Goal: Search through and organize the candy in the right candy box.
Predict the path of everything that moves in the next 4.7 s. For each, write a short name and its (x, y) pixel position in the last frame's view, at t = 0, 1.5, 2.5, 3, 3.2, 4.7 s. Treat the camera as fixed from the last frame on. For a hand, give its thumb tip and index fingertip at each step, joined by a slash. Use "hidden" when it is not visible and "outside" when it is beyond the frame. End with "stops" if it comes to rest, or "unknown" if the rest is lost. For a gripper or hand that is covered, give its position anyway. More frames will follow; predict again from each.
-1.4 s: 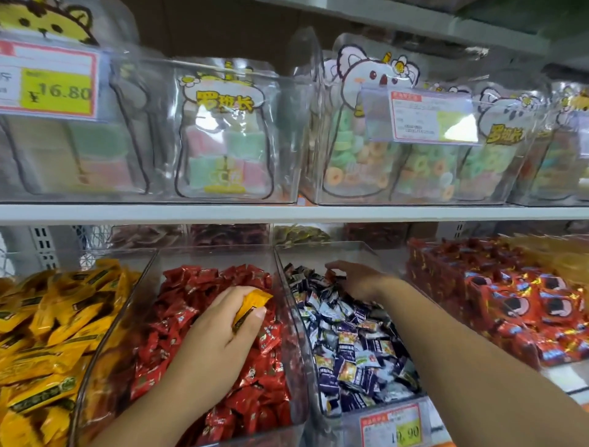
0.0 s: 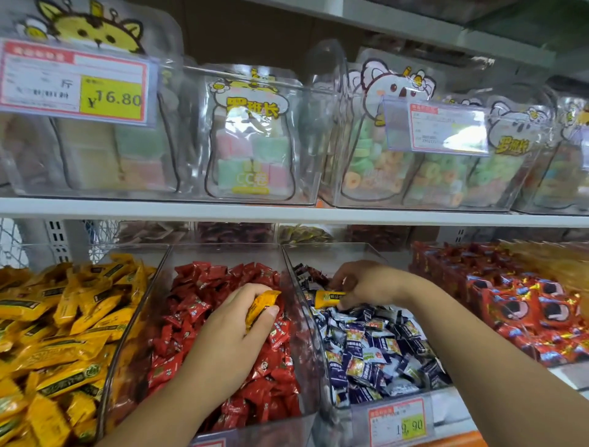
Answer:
yellow wrapped candy: (261, 305) (242, 293) (232, 302) (231, 301) (232, 302) (237, 315)
yellow wrapped candy: (329, 299) (272, 307) (257, 318) (257, 318) (258, 317) (265, 330)
red wrapped candy: hidden (338, 272) (338, 266) (338, 263) (354, 278) hidden
left hand: (276, 304)/(281, 295) (257, 288)/(262, 257) (246, 295)/(253, 270) (247, 298)/(254, 273) (247, 296)/(256, 273) (260, 279)/(264, 285)
right hand: (334, 304)/(330, 286) (327, 280)/(319, 270) (305, 274)/(299, 269) (326, 255)/(336, 263) (350, 267)/(344, 268) (342, 290)/(330, 286)

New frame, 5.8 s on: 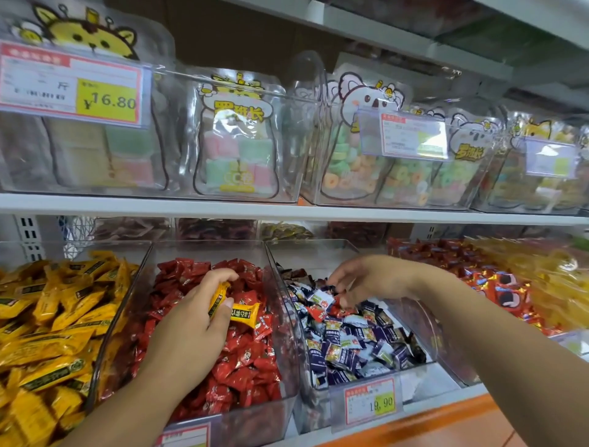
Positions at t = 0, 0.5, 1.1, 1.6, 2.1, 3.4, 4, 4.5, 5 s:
yellow wrapped candy: (218, 299) (219, 298) (220, 303) (221, 304) (224, 306) (224, 306) (224, 309) stops
yellow wrapped candy: (243, 314) (244, 313) (245, 318) (245, 319) (248, 321) (250, 322) stops
red wrapped candy: (341, 300) (327, 290) (263, 255) hidden hidden hidden hidden hidden hidden
red wrapped candy: (316, 313) (316, 313) (316, 313) (303, 277) hidden hidden hidden hidden hidden
red wrapped candy: hidden hidden hidden hidden hidden (289, 266) (296, 252) hidden hidden
left hand: (233, 294)/(241, 272) (233, 296)/(240, 273) (235, 299)/(243, 277) (236, 299)/(244, 279) (240, 299)/(250, 282) (241, 307)/(250, 285) (239, 309)/(248, 289) (237, 316)/(245, 294) (244, 363)/(228, 327)
right hand: (339, 304)/(326, 286) (323, 305)/(306, 294) (258, 246)/(257, 242) (298, 285)/(298, 277) (297, 276)/(301, 274) (295, 263)/(289, 259) (300, 246)/(300, 248) (324, 263)/(318, 265) (322, 272)/(316, 265)

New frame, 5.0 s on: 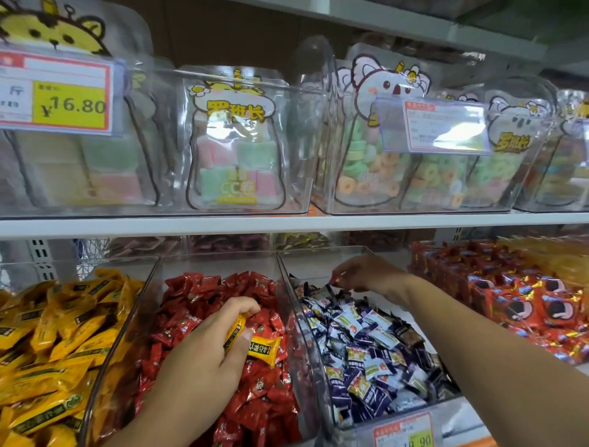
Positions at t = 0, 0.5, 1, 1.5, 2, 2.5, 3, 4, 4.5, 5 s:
yellow wrapped candy: (235, 333) (230, 334) (234, 332) (233, 332) (232, 332) (233, 334) (234, 336) (234, 333) (228, 339) (223, 342)
yellow wrapped candy: (262, 348) (259, 351) (262, 349) (260, 350) (261, 350) (260, 353) (261, 355) (262, 353) (257, 359) (251, 364)
red wrapped candy: hidden hidden hidden hidden hidden hidden hidden (350, 313) (350, 313) (339, 290)
pile of blue and white candies: (368, 355) (368, 355) (377, 360) (372, 359) (372, 359) (372, 359) (367, 358) (371, 368) stops
left hand: (257, 391)/(239, 349) (248, 333)/(256, 309) (248, 332)/(260, 307) (251, 331)/(261, 313) (251, 329)/(262, 310) (252, 330)/(262, 312) (254, 340)/(265, 319) (251, 332)/(261, 312) (247, 335)/(257, 315) (242, 339)/(251, 316)
right hand: (340, 283)/(333, 276) (335, 282)/(327, 282) (355, 310)/(346, 300) (353, 288)/(339, 271) (344, 302)/(334, 288) (294, 260)/(287, 255) (358, 313)/(337, 292) (352, 304)/(343, 282) (362, 303)/(355, 290) (332, 281)/(328, 277)

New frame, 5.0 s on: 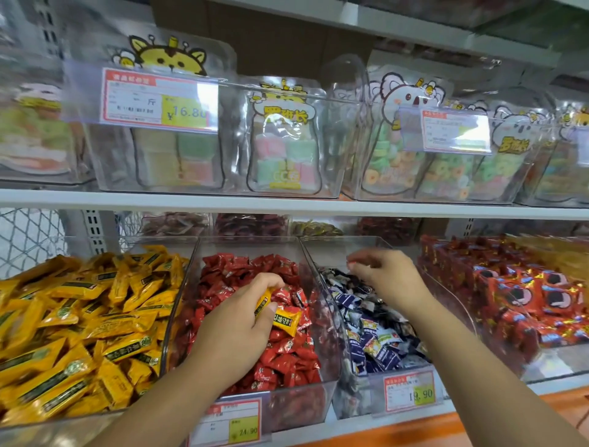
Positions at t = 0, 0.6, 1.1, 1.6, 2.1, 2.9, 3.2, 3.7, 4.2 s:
yellow wrapped candy: (262, 302) (254, 303) (272, 300) (273, 297) (276, 296) (260, 269) (185, 264) outside hidden
yellow wrapped candy: (285, 321) (276, 323) (296, 316) (298, 312) (302, 310) (292, 283) (209, 275) (5, 297) (52, 297)
yellow wrapped candy: hidden hidden hidden hidden (351, 305) (303, 285) (238, 275) (45, 305) (111, 303)
red wrapped candy: (357, 268) (288, 294) hidden hidden hidden hidden hidden hidden hidden
pile of blue and white candies: (373, 327) (373, 327) (378, 323) (386, 317) stops
left hand: (277, 301)/(286, 283) (269, 301)/(277, 283) (288, 296)/(298, 282) (290, 296)/(299, 282) (294, 294)/(305, 280) (293, 270)/(282, 243) (238, 292)/(208, 234) (30, 326)/(9, 254) (46, 332)/(56, 283)
right hand: (350, 262)/(347, 258) (296, 283)/(304, 293) (352, 359)/(328, 315) (367, 293)/(360, 277) (357, 295)/(361, 305) (311, 262)/(312, 267) (247, 255)/(246, 262) (63, 288)/(66, 294) (126, 302)/(112, 295)

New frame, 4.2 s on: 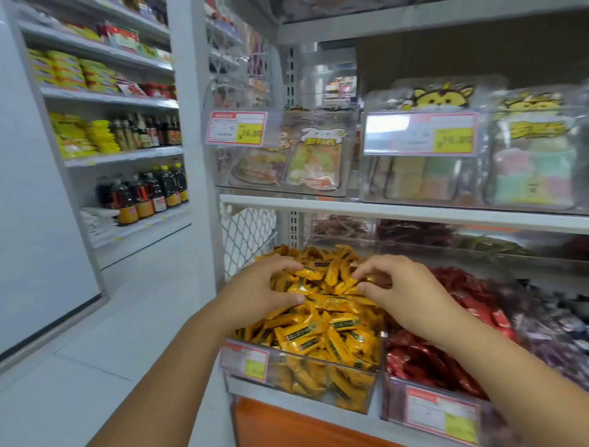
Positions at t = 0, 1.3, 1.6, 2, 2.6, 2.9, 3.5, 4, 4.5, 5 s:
red wrapped candy: hidden hidden (569, 346) (581, 315) hidden hidden hidden hidden hidden hidden
pile of blue and white candies: (557, 327) outside outside outside outside outside outside outside outside outside
left hand: (307, 297)/(308, 264) (563, 323)/(576, 309) (573, 333)/(578, 307) (573, 333)/(576, 306) (575, 331)/(579, 307) (579, 333)/(581, 307) outside/(580, 314) outside/(575, 316) outside/(578, 315) (588, 340)/(575, 318)
right hand: (355, 287)/(348, 280) (561, 353)/(539, 328) (566, 335)/(573, 338) outside (530, 266)/(537, 270) outside outside (558, 388)/(535, 354) outside outside

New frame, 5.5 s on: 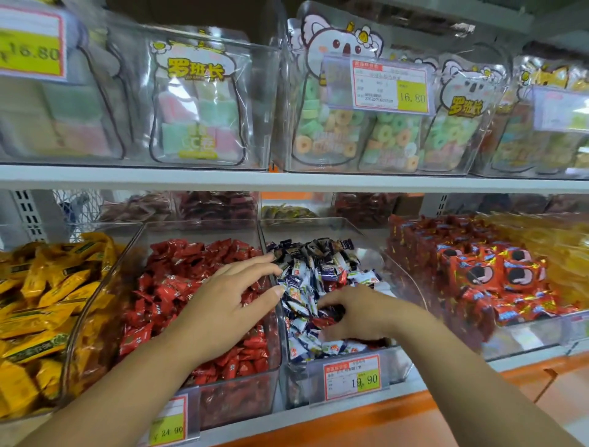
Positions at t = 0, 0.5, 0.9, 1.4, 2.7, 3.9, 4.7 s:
red wrapped candy: (324, 322) (358, 264) hidden hidden hidden hidden hidden
red wrapped candy: hidden hidden (328, 282) (333, 255) hidden hidden hidden
red wrapped candy: hidden (342, 328) (342, 328) (342, 328) (366, 322) hidden hidden
left hand: (287, 290)/(289, 269) (283, 290)/(289, 269) (281, 290)/(289, 267) (282, 308)/(292, 277) (284, 325)/(297, 287) (283, 321)/(292, 285) (284, 320)/(296, 288)
right hand: (317, 335)/(314, 304) (353, 266)/(351, 270) (330, 291)/(320, 280) (337, 254)/(333, 251) (367, 334)/(353, 332) (351, 322)/(336, 324) (336, 355)/(328, 337)

